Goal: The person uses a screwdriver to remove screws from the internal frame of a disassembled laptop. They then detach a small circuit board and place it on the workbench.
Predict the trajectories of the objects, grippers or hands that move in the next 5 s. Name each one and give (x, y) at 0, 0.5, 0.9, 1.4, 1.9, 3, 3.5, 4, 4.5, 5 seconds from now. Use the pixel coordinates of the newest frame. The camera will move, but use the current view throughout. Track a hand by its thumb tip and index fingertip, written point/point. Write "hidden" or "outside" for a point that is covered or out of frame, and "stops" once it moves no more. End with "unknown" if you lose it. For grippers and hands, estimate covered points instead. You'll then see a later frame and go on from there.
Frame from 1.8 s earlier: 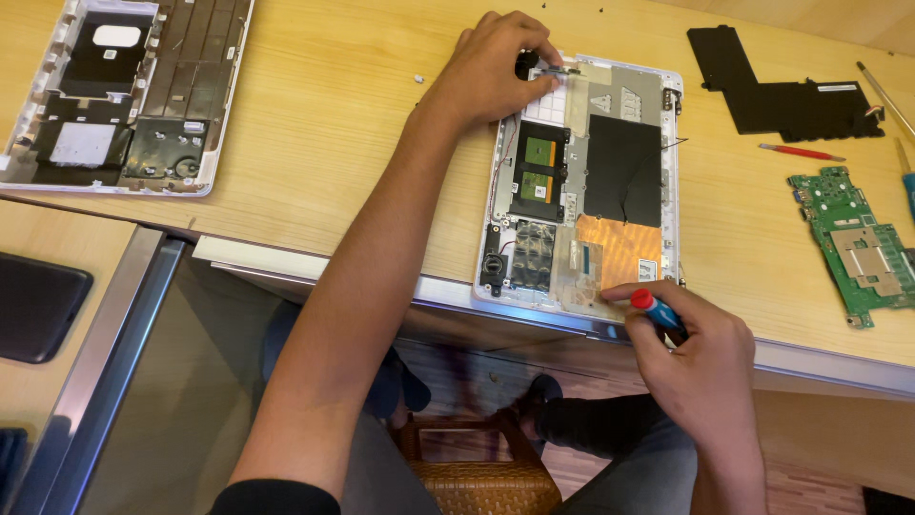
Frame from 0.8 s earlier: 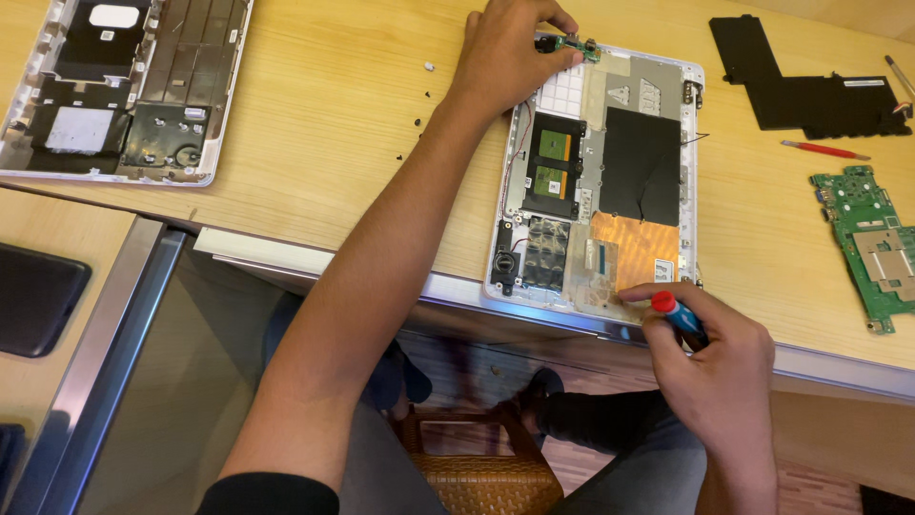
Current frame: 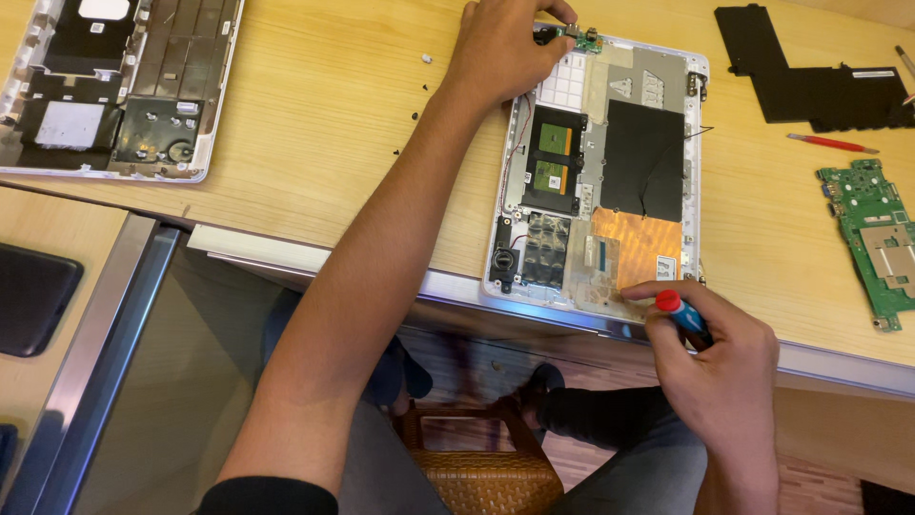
teal screwdriver with red cap: (683, 315) (687, 316) (687, 315) (751, 110) (617, 62) (653, 56) stops
small green circuit board: (579, 39) (580, 37) (592, 16) (592, 19) (576, 56) (586, 35) stops
left hand: (573, 42)/(570, 21) (573, 46)/(571, 14) (577, 8)/(546, 22) outside/(579, 5) outside/(577, 34) (566, 23)/(580, 12) (578, 42)/(582, 28) (585, 14)/(587, 12) outside/(581, 36) outside/(571, 41)
right hand: (663, 318)/(627, 301) (665, 316)/(628, 301) (665, 315)/(629, 302) (708, 111)/(697, 96) (578, 66)/(585, 77) (631, 65)/(622, 41) (622, 71)/(619, 50) (625, 67)/(620, 51) stops

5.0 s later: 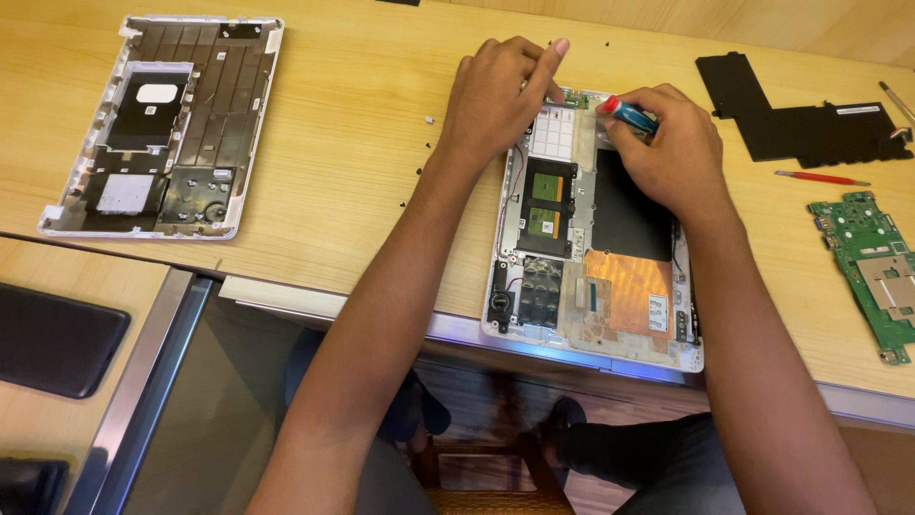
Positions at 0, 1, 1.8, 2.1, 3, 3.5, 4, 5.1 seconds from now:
teal screwdriver with red cap: (635, 117) (690, 17) (665, 29) (660, 31) (648, 37) (637, 44) (636, 45) (630, 34)
tiny black screw: (606, 43) (606, 43) (606, 43) (607, 39) (579, 68) (577, 68) (578, 69) (561, 60)
left hand: (562, 47)/(556, 105) (549, 82)/(556, 81) (557, 84)/(560, 80) (555, 82)/(559, 80) (546, 76)/(558, 58) (546, 79)/(558, 70) (547, 80)/(559, 75) (529, 76)/(546, 64)
right hand: (610, 120)/(609, 113) outside/(689, 3) (662, 31)/(669, 20) (659, 33)/(665, 25) (652, 23)/(648, 25) (641, 33)/(637, 35) (640, 33)/(636, 36) (633, 19)/(627, 22)

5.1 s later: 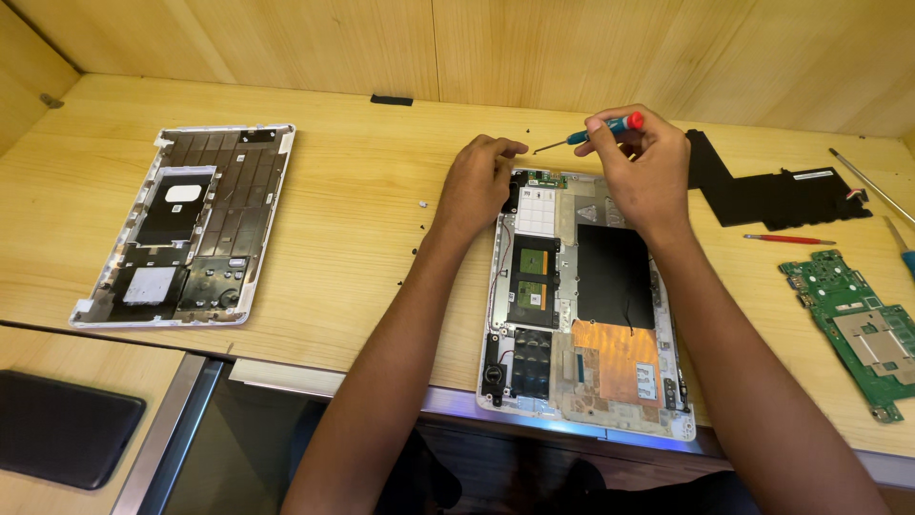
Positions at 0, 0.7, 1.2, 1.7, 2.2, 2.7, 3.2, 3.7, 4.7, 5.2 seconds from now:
tiny black screw: (535, 152) (526, 159) (525, 151) (525, 148) (526, 155) (528, 157) (536, 156) (534, 157) (567, 178) (566, 177)
left hand: (509, 164)/(523, 153) (521, 169)/(525, 161) (512, 152)/(525, 151) (513, 149)/(524, 154) (517, 155)/(524, 160) (521, 159)/(529, 159) (527, 156)/(539, 163) (524, 158)/(538, 163) (520, 138)/(530, 146) (521, 140)/(530, 149)
right hand: (590, 122)/(585, 125) (576, 128)/(572, 132) (583, 122)/(576, 123) (581, 124)/(575, 123) (578, 126)/(573, 125) (568, 125)/(570, 117) (594, 114)/(586, 111) (589, 115)/(614, 96) (593, 117)/(609, 90) (589, 120)/(604, 94)

